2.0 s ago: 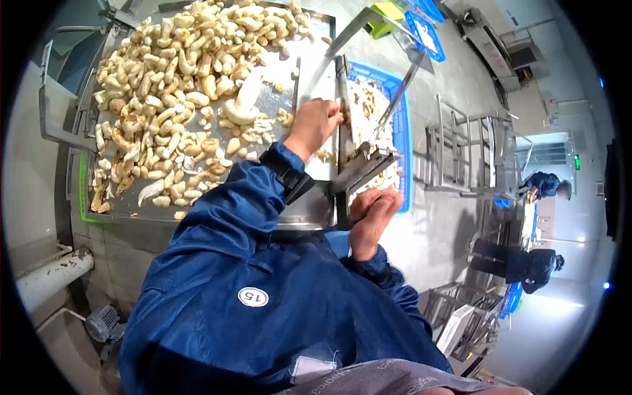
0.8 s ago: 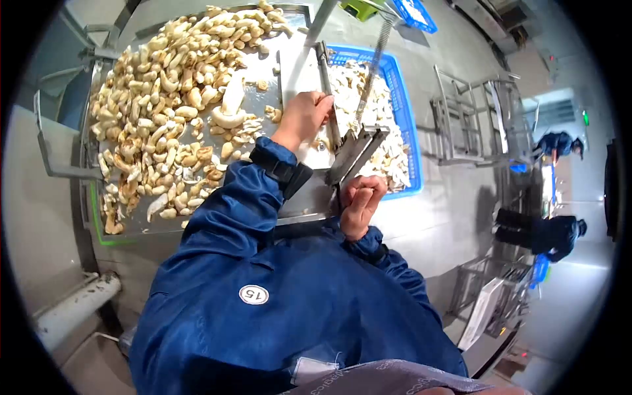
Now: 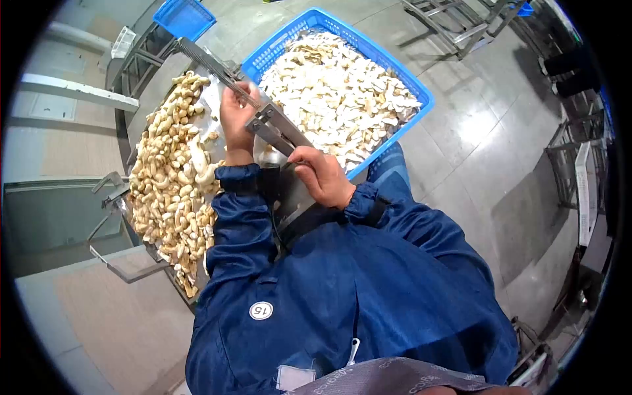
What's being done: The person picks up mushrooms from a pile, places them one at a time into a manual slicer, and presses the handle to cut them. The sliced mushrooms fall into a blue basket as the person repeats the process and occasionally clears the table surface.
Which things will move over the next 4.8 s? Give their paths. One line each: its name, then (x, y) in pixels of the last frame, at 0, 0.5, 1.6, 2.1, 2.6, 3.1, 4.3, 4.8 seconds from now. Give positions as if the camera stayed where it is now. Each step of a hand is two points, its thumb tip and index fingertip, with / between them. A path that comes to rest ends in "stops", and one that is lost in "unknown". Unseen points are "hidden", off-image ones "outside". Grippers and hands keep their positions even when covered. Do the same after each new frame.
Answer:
metal slicer blade lever with handle: (276, 138) (273, 150) (275, 149) (273, 148) (269, 148) (236, 160) (267, 152) (271, 148)
small pale mushroom: hidden hidden (224, 115) (252, 111) (249, 107) (253, 105) (251, 108) (254, 112)
left hand: (256, 90)/(250, 85) (167, 166)/(170, 163) (222, 118)/(215, 111) (249, 113)/(246, 109) (244, 104)/(242, 102) (249, 108)/(246, 105) (246, 106)/(248, 105) (244, 104)/(251, 105)
right hand: (295, 170)/(292, 155) (300, 167)/(296, 156) (302, 167)/(298, 154) (302, 166)/(300, 156) (305, 165)/(300, 159) (247, 117)/(242, 117) (301, 167)/(302, 158) (299, 166)/(297, 156)

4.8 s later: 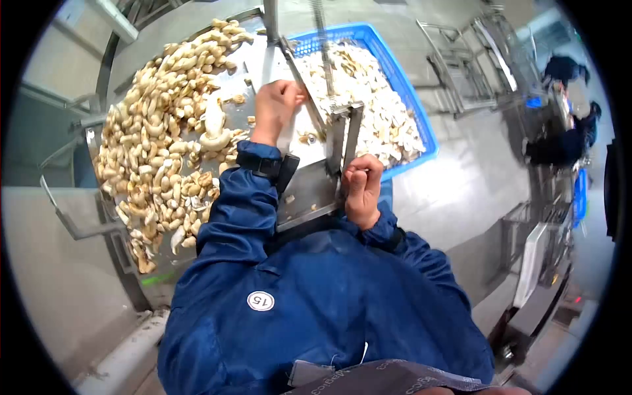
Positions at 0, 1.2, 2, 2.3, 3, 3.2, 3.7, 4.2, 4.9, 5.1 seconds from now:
metal slicer blade lever with handle: (329, 143) (332, 146) (332, 144) (331, 144) (307, 152) (310, 147) (306, 154) (314, 147) (342, 136) (345, 134)
small pale mushroom: hidden (147, 172) (277, 94) (297, 89) (303, 89) (301, 90) (303, 91) (303, 92) (307, 83) hidden
left hand: (297, 83)/(301, 88) (148, 182)/(148, 175) (282, 84)/(274, 86) (295, 84)/(293, 83) (299, 89)/(294, 84) (298, 87)/(293, 84) (300, 89)/(296, 85) (298, 87)/(290, 84) (308, 77)/(306, 70) (300, 95)/(295, 83)
right hand: (355, 172)/(352, 161) (354, 175)/(353, 160) (352, 171)/(352, 161) (352, 174)/(353, 161) (375, 124)/(364, 114) (360, 172)/(355, 163) (370, 133)/(362, 131) (362, 160)/(358, 149) (347, 176)/(351, 163) (352, 176)/(351, 162)

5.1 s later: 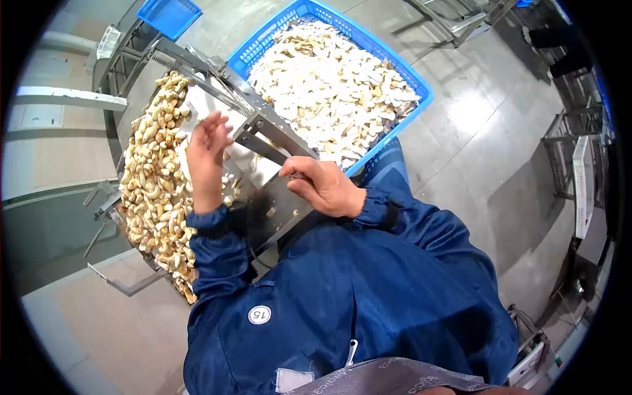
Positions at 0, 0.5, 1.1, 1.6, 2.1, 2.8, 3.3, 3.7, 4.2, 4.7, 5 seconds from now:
metal slicer blade lever with handle: (272, 143) (279, 146) (279, 146) (279, 146) (279, 146) (279, 146) (265, 172) (256, 171) (244, 178) (235, 188) (259, 168)
small pale mushroom: hidden hidden hidden hidden hidden (160, 229) (231, 116) (242, 113) (236, 113) (237, 107) (239, 107)
handful of white mushroom slices: hidden hidden (327, 77) (373, 91) hidden hidden hidden hidden hidden hidden hidden
left hand: (223, 126)/(219, 114) (228, 232)/(230, 228) (233, 230)/(232, 225) (232, 232)/(231, 227) (203, 231)/(201, 225) (169, 231)/(166, 233) (233, 112)/(229, 117) (243, 119)/(234, 110) (238, 117)/(232, 108) (241, 114)/(233, 105) (242, 113)/(239, 110)
right hand: (290, 184)/(284, 171) (308, 138)/(295, 130) (320, 94)/(311, 85) (360, 103)/(363, 86) (339, 97)/(338, 100) (357, 133)/(352, 129) (273, 176)/(264, 139) (263, 168)/(259, 148) (256, 160)/(256, 157) (237, 149)/(240, 150) (289, 184)/(291, 174)

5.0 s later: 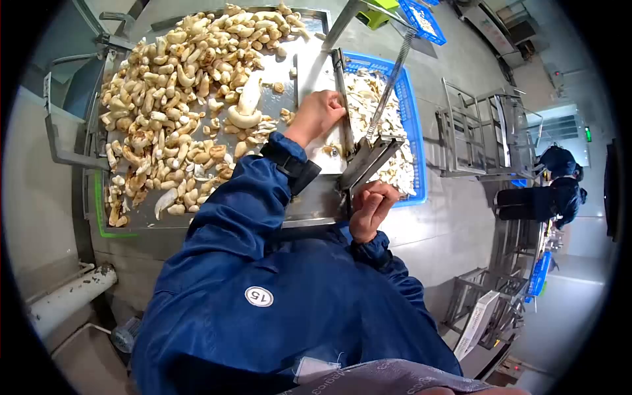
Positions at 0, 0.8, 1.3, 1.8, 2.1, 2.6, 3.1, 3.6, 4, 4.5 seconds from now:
metal slicer blade lever with handle: (350, 166) (352, 170) (353, 152) (351, 149) (355, 163) (370, 161) (367, 152) (358, 158) stops
small pale mushroom: hidden hidden hidden (322, 104) (337, 96) (339, 107) (337, 109) (343, 102) (342, 108) (340, 109)
left hand: (344, 110)/(339, 105) (191, 137)/(184, 140) (176, 151)/(166, 154) (321, 94)/(319, 96) (343, 102)/(333, 96) (339, 100)/(338, 103) (341, 100)/(335, 102) (345, 101)/(342, 101) stops
right hand: (377, 197)/(372, 190) (373, 194)/(371, 187) (364, 192)/(368, 186) (360, 191)/(366, 185) (361, 193)/(365, 187) (395, 165)/(393, 158) (402, 164)/(397, 156) (386, 189)/(379, 183) (395, 180)/(387, 176) (376, 192)/(373, 186)

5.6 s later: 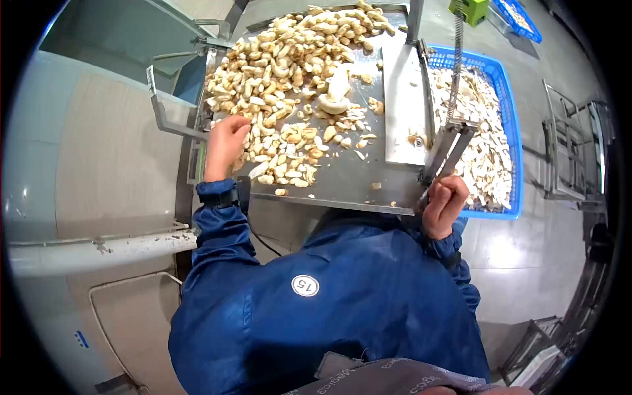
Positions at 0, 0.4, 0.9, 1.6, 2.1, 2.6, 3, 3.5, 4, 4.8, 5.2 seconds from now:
metal slicer blade lever with handle: (433, 156) (431, 151) (431, 153) (422, 148) (426, 146) (424, 149) (422, 150) (428, 149) (430, 153) (423, 146) (425, 146)
small pale mushroom: hidden (279, 97) (417, 87) (424, 89) (428, 95) (430, 91) hidden hidden hidden hidden hidden
small pale mushroom: hidden hidden hidden hidden hidden hidden hidden (252, 86) (393, 84) (423, 92) (426, 93)
left hand: (248, 125)/(247, 122) (283, 111)/(280, 109) (420, 88)/(411, 88) (424, 92)/(424, 88) (425, 90)/(427, 88) (434, 91)/(427, 92) (390, 82)/(388, 68) (256, 90)/(248, 88) (394, 90)/(388, 80) (422, 93)/(419, 91) (424, 91)/(424, 92)
right hand: (441, 187)/(443, 180) (444, 187)/(445, 180) (443, 185)/(445, 179) (446, 183)/(446, 179) (457, 170)/(455, 168) (445, 186)/(445, 183) (442, 186)/(443, 182) (443, 185)/(445, 180) (442, 185)/(445, 179) (451, 174)/(450, 172) (452, 178)/(452, 177)

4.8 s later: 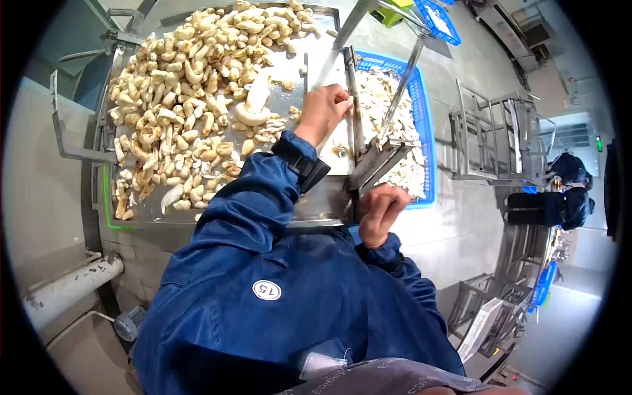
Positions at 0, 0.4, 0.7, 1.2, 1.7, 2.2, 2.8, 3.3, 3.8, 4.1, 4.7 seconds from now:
metal slicer blade lever with handle: (358, 163) (360, 163) (372, 172) (361, 165) (357, 168) (363, 171) (360, 168) (374, 173) (359, 163) (368, 170) (357, 167)
small pale mushroom: hidden hidden hidden hidden hidden (211, 88) (348, 96) (352, 101) stops
left hand: (349, 102)/(345, 100) (351, 101)/(350, 102) (350, 102)/(349, 97) (349, 102)/(350, 99) (372, 99)/(371, 84) (205, 109)/(209, 102) (352, 98)/(345, 91) (350, 104)/(348, 94) (351, 106)/(351, 97) (352, 105)/(351, 95) (349, 102)/(352, 105)
right hand: (389, 189)/(387, 187) (389, 193)/(388, 191) (418, 169)/(414, 165) (399, 193)/(391, 187) (382, 201)/(381, 192) (377, 197)/(377, 191) (374, 197)/(377, 189) (422, 167)/(415, 166) (393, 190)/(387, 189) (417, 173)/(410, 171) (382, 198)/(381, 194)

